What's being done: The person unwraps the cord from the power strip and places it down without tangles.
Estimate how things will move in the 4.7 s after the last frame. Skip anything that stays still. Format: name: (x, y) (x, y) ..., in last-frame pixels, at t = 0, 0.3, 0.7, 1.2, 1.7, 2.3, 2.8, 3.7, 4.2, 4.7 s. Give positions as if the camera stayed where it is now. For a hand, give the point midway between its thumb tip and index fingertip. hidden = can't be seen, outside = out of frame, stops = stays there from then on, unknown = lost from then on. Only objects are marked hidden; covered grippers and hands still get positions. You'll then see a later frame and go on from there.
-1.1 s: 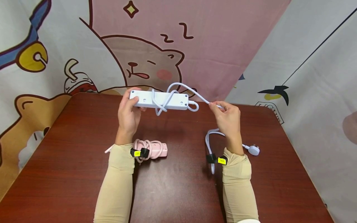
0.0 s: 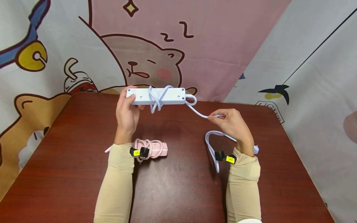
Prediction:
right hand: (214, 119) (216, 119) (220, 120) (222, 115) (203, 107) (201, 104) (198, 108) (194, 115) (201, 111) (208, 105)

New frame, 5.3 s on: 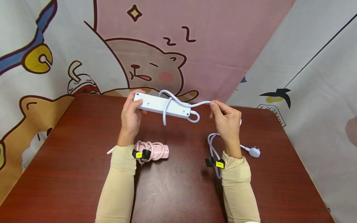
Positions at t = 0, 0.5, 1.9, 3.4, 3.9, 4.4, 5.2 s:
white power strip with cord: (162, 105) (161, 107) (157, 98) (158, 98) (158, 99) (159, 99) (158, 105)
left hand: (146, 97) (144, 98) (139, 93) (141, 93) (142, 93) (142, 94) (142, 96)
right hand: (215, 104) (217, 104) (202, 117) (209, 117) (224, 105) (235, 100) (249, 95)

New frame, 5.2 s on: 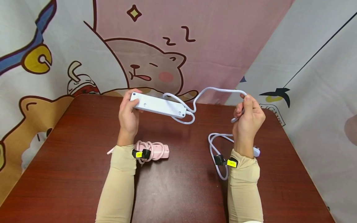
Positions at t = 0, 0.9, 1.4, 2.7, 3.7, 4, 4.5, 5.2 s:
white power strip with cord: (158, 105) (152, 99) (145, 92) (118, 98) (123, 114) (126, 114) (126, 114) (128, 113)
left hand: (142, 96) (133, 93) (126, 91) (105, 97) (115, 122) (118, 121) (117, 121) (116, 144)
right hand: (248, 95) (242, 103) (239, 106) (238, 111) (239, 116) (241, 110) (184, 138) (166, 150)

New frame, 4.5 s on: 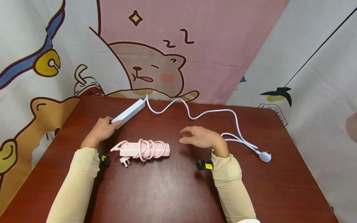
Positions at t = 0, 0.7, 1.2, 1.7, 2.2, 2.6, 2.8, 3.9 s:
white power strip with cord: (128, 114) (120, 119) stops
pink power strip with cord: (145, 149) (144, 149) (144, 148) (154, 130) (167, 118) (180, 109) (185, 109) (185, 108)
left hand: (120, 121) (119, 142) (126, 148) (137, 127) (147, 113) (159, 104) (167, 105) (168, 102)
right hand: (184, 136) (167, 149) (166, 149) (177, 132) (192, 122) (204, 113) (209, 112) (206, 113)

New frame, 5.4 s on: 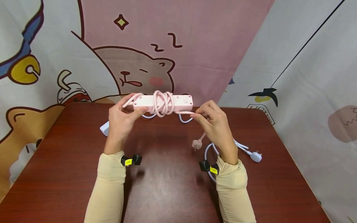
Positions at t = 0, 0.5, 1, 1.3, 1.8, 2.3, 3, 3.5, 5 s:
pink power strip with cord: (163, 103) (160, 102) (160, 103) (161, 105) (165, 110) (168, 116) (166, 113) (164, 110) (151, 97)
left hand: (146, 101) (142, 99) (141, 100) (142, 101) (147, 104) (150, 107) (150, 106) (147, 103) (132, 96)
right hand: (198, 117) (196, 115) (197, 115) (198, 114) (202, 110) (210, 105) (217, 102) (217, 106) (229, 111)

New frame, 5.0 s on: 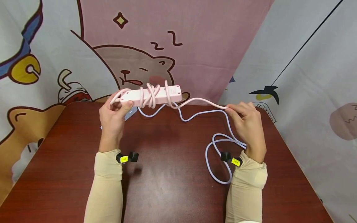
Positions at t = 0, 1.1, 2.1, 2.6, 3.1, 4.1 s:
pink power strip with cord: (151, 96) (159, 103) (168, 114) (170, 124) (168, 124) (164, 114)
left hand: (132, 95) (140, 98) (150, 105) (154, 111) (153, 110) (147, 105)
right hand: (230, 109) (219, 122) (195, 105) (189, 122) (186, 120) (191, 115)

